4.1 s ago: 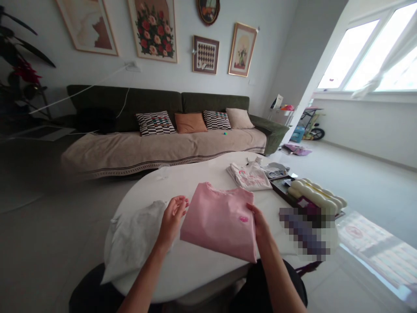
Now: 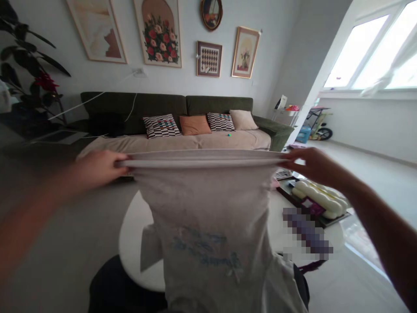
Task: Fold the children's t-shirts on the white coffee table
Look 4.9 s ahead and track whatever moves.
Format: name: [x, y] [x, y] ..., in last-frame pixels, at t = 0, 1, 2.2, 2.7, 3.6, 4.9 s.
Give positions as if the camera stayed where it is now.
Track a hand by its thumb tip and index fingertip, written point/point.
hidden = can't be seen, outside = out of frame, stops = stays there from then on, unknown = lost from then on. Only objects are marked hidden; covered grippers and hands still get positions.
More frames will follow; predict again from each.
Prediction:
light grey t-shirt with blue lettering: [208, 239] [211, 212] [210, 218] [212, 230] [211, 232] [205, 232]
left hand: [133, 163]/[127, 161] [173, 263]/[177, 253] [172, 270]/[180, 267] [177, 266]/[187, 265] [203, 205]/[202, 195] unknown
right hand: [279, 164]/[282, 168] [258, 247]/[253, 237] [257, 246]/[251, 239] [254, 239]/[252, 246] [225, 200]/[227, 201] [211, 200]/[216, 192]

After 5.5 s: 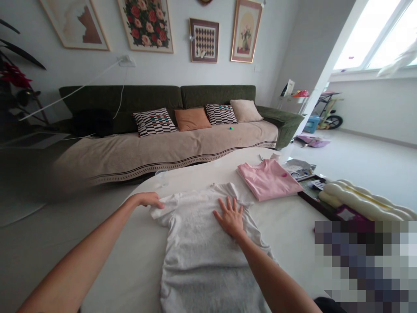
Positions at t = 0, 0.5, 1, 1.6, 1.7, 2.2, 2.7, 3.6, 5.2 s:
light grey t-shirt with blue lettering: [207, 249] [208, 248] [208, 248] [209, 248] [208, 244] [215, 244] stops
left hand: [163, 206]/[162, 203] [166, 207]/[163, 211] unknown

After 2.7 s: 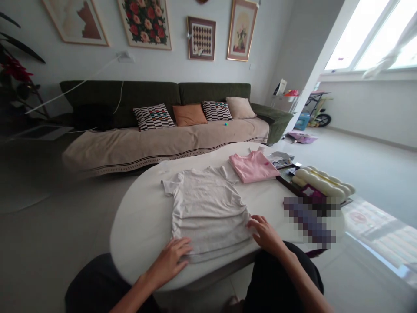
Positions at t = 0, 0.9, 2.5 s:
left hand: [188, 263]/[195, 249] [174, 261]/[186, 259] [166, 181]/[165, 182]
right hand: [256, 233]/[246, 228] [263, 241]/[252, 233] [177, 256]/[170, 252]

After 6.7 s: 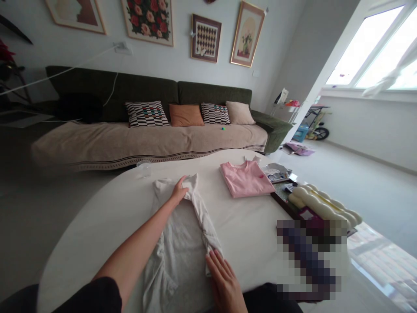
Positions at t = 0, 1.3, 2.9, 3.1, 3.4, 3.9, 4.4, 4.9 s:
light grey t-shirt with blue lettering: [182, 243] [181, 234] [175, 247] [179, 246] [179, 239] [177, 241] [172, 264] [170, 282]
left hand: [189, 187]/[188, 178] [196, 178]/[196, 172] [158, 218]/[158, 221] unknown
right hand: [217, 276]/[205, 256] [209, 271]/[203, 253] [193, 215]/[196, 212] [194, 210]/[197, 206] [198, 202]/[201, 197] [179, 225]/[186, 209] [163, 275]/[169, 247] outside/[158, 288]

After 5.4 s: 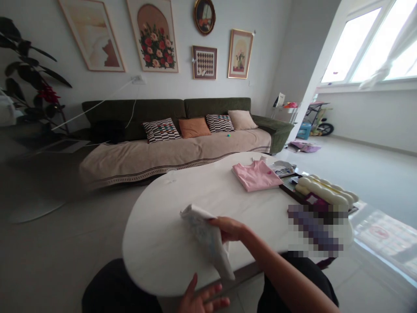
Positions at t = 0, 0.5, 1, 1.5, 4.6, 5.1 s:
pink t-shirt: [257, 176] [257, 176] [257, 176] [257, 176] [194, 226] [162, 255]
light grey t-shirt with blue lettering: [207, 239] [223, 236] [221, 236] [221, 237] [195, 232] [162, 260]
stack of folded white printed t-shirts: hidden hidden hidden hidden [198, 209] [166, 235]
left hand: [200, 263]/[222, 283] [207, 253]/[208, 252] [202, 230]/[199, 236] [206, 233]/[200, 237] [181, 228]/[181, 229] [141, 247]/[138, 240]
right hand: [207, 222]/[203, 231] [236, 246]/[233, 252] [241, 221]/[243, 220] [238, 222]/[240, 221] [210, 204]/[212, 198] [191, 218]/[190, 205]

